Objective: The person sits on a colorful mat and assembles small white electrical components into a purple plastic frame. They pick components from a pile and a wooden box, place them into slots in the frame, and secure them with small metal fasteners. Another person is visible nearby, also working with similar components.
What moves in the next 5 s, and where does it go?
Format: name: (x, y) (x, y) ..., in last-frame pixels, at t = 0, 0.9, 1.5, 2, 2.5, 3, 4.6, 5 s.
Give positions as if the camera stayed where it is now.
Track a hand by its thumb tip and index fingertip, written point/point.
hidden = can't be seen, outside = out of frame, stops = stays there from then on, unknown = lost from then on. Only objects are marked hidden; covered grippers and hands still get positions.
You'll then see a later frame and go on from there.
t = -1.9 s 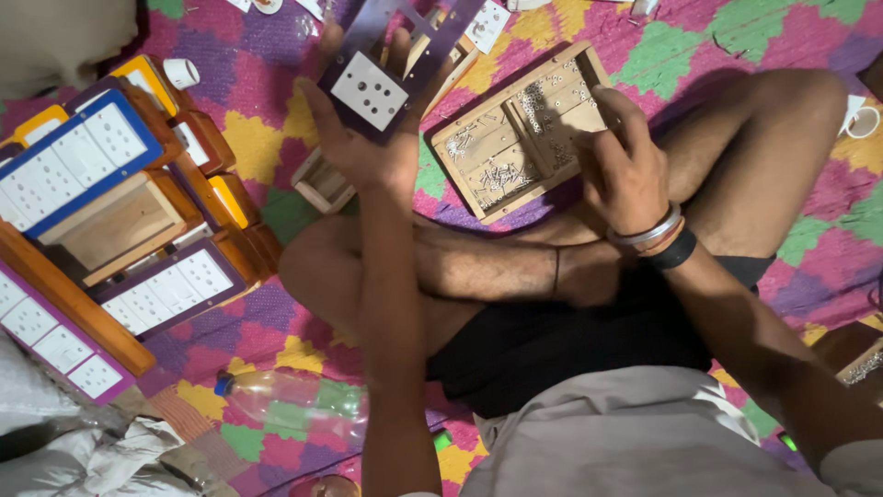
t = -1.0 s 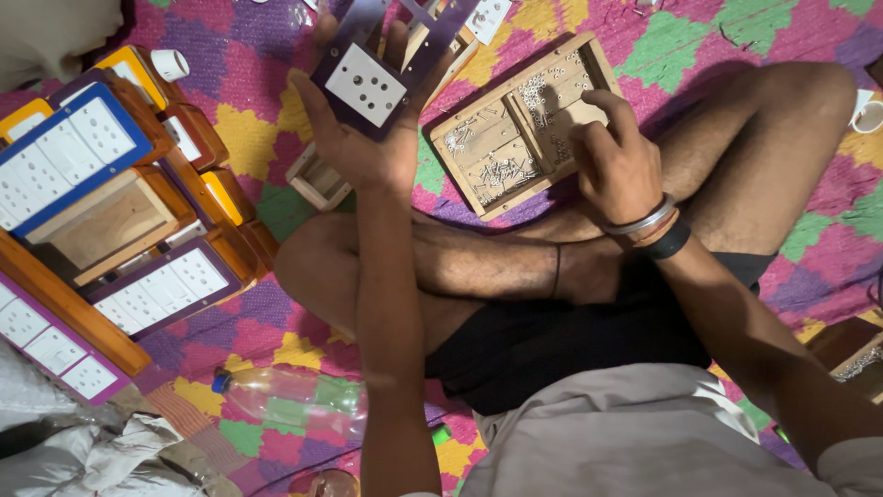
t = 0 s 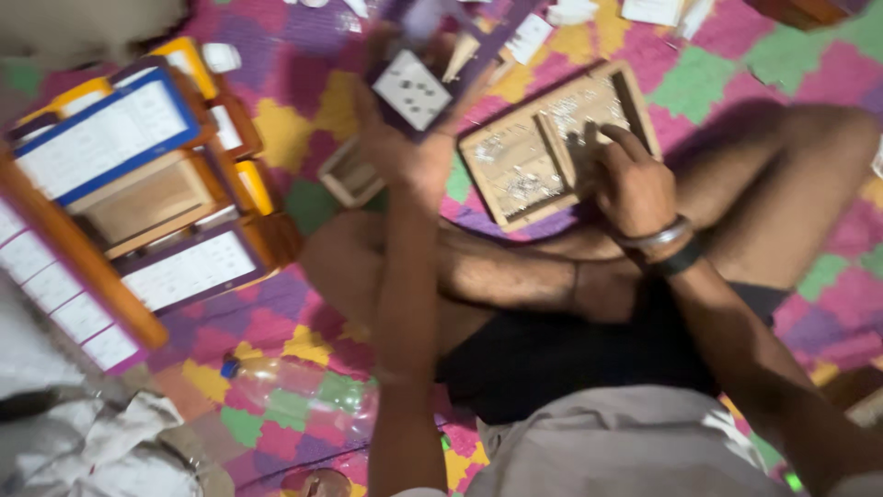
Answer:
purple plastic switchboard frame: (453, 52) (482, 7) (501, 2) outside outside outside (526, 3) (517, 3)
left hand: (348, 82)/(383, 30) (356, 73)/(397, 28) (378, 63)/(430, 22) (392, 68)/(443, 24) (389, 68)/(449, 20) (399, 68)/(457, 25) (510, 88)/(501, 43) (502, 84)/(485, 36)
right hand: (598, 171)/(598, 160) (555, 140)/(567, 135) (458, 75)/(455, 71) (458, 69)/(463, 70) (446, 71)/(461, 70) (438, 61)/(482, 52) outside outside

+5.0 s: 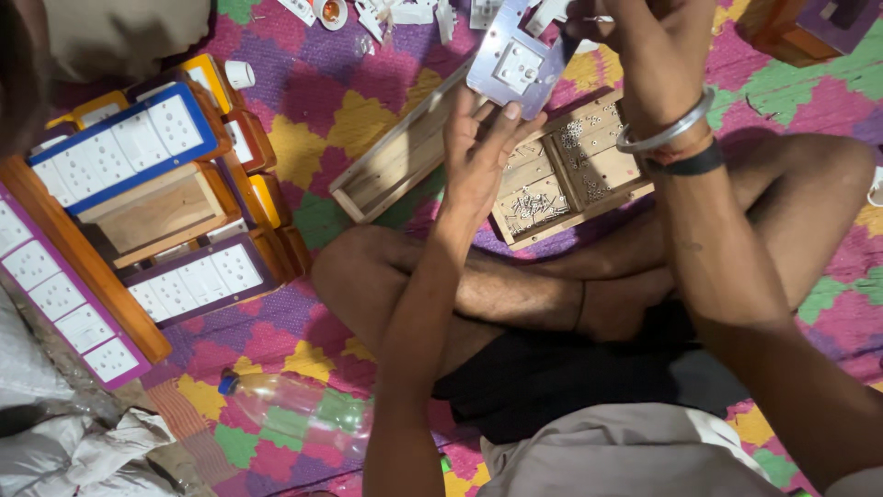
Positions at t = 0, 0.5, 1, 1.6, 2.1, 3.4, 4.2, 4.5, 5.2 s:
purple plastic switchboard frame: (531, 34) (611, 35) (608, 41) (611, 48) (604, 40) outside outside outside outside
left hand: (514, 109)/(498, 63) (520, 129)/(570, 106) (553, 148)/(565, 139) (552, 161)/(543, 117) (551, 161)/(559, 110) (495, 92)/(490, 57) (471, 84)/(458, 52) (463, 88)/(449, 58) (482, 92)/(461, 58)
right hand: outside (702, 1)/(617, 0) (681, 1)/(640, 0) (676, 9)/outside outside (596, 31)/outside (572, 178)/(577, 179) (569, 173)/(587, 174) (515, 67)/(513, 70)

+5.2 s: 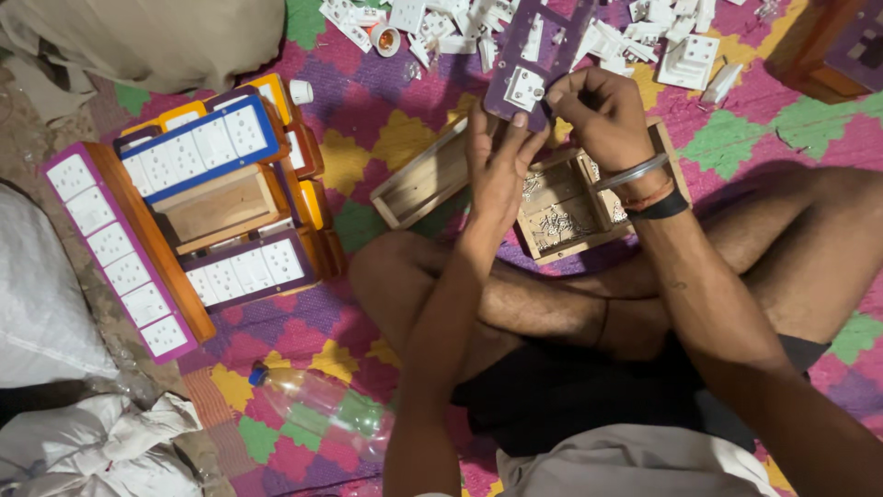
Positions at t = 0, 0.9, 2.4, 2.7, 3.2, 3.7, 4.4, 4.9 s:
purple plastic switchboard frame: (545, 34) outside (503, 55) (505, 53) (526, 27) outside outside (566, 1)
left hand: (520, 117)/(502, 86) (505, 110)/(480, 80) (496, 115)/(472, 85) (497, 116)/(476, 91) (509, 112)/(487, 82) (513, 109)/(494, 84) (514, 108)/(496, 82) (526, 113)/(503, 77)
right hand: (552, 95)/(550, 98) (528, 121)/(538, 76) (611, 196)/(599, 166) (598, 177)/(595, 170) (602, 176)/(603, 172) (607, 173)/(605, 167) (614, 167)/(618, 151) (553, 89)/(556, 80)

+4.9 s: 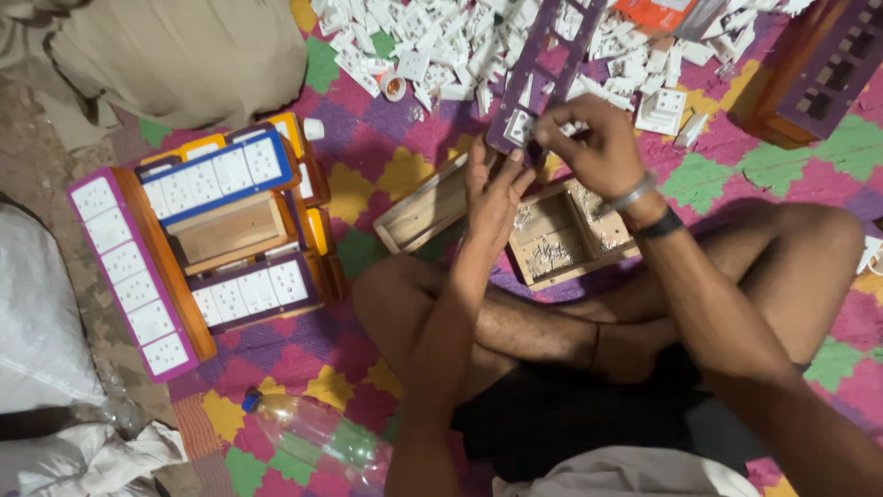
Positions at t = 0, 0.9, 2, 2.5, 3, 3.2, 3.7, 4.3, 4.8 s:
purple plastic switchboard frame: (552, 62) (571, 49) (568, 39) (579, 39) (579, 40) (583, 40) (590, 37) (600, 38) (601, 44)
left hand: (518, 155)/(498, 124) (529, 156)/(515, 131) (529, 165)/(515, 127) (537, 162)/(520, 128) (544, 157)/(527, 128) (545, 157)/(528, 125) (550, 155)/(534, 124) stops
right hand: (542, 134)/(544, 127) (526, 120)/(531, 120) (523, 123)/(537, 124) (531, 121)/(542, 118) (542, 116)/(556, 99) (545, 105)/(562, 97) (553, 110)/(570, 90) (563, 106)/(578, 88) (563, 116)/(575, 91)

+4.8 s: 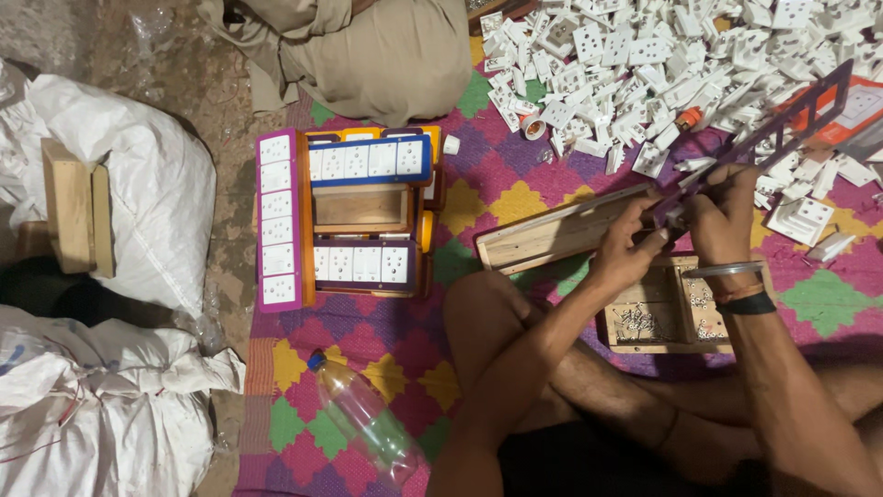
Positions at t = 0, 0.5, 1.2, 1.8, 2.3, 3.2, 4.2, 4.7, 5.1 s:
purple plastic switchboard frame: (756, 142) (777, 146) (743, 204) (763, 187) (726, 209) (654, 116) (579, 113) (643, 103) (650, 74)
left hand: (671, 230)/(666, 198) (660, 226)/(661, 199) (656, 230)/(674, 223) (671, 255)/(641, 202) (657, 257)/(650, 188) (597, 203)/(561, 150) (566, 181)/(511, 151) (602, 183)/(519, 132) (594, 173)/(519, 115)
right hand: (694, 199)/(715, 178) (696, 194)/(715, 175) (745, 204)/(722, 218) (702, 226)/(684, 225) (723, 229)/(702, 233) (706, 266)/(701, 261) (670, 181)/(670, 181) (653, 79)/(661, 62) (654, 88)/(656, 56)

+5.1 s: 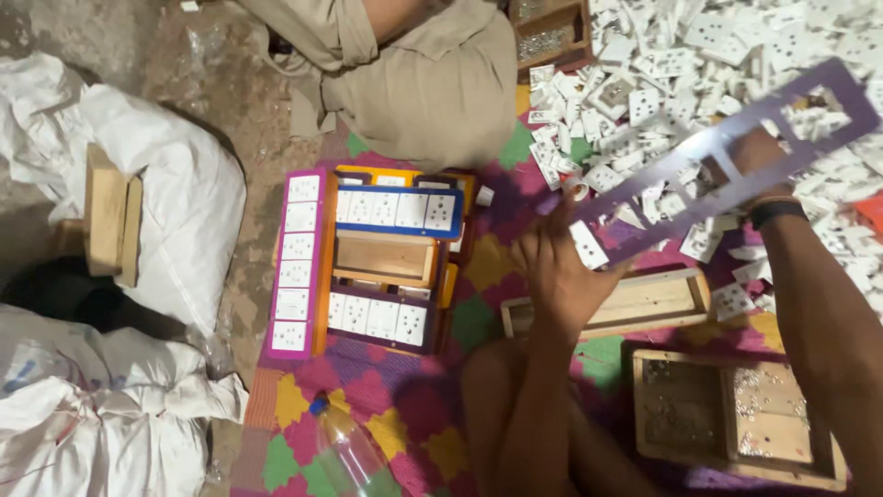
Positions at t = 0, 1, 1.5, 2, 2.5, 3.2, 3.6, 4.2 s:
purple plastic switchboard frame: (717, 166) (650, 172) (714, 210) (762, 247) (745, 251) (755, 243) (787, 253) (804, 259)
white switch module: hidden (875, 194) (846, 252) (718, 294) (663, 272) (653, 271) (670, 276) (679, 281)
white switch module: hidden (841, 242) (839, 265) (835, 291) (832, 320) (758, 320) (710, 278) (701, 270)
left hand: (640, 256)/(565, 188) (601, 248)/(549, 210) (645, 269)/(607, 222) (673, 301)/(652, 239) (674, 296)/(645, 237) (661, 289)/(639, 238) (664, 296)/(655, 243) (677, 301)/(666, 252)
right hand: (712, 158)/(717, 125) outside/(866, 161) (836, 272)/(858, 247) (732, 287)/(729, 267) outside/(868, 273) (730, 336)/(764, 301) (698, 292)/(728, 269) (696, 280)/(718, 276)

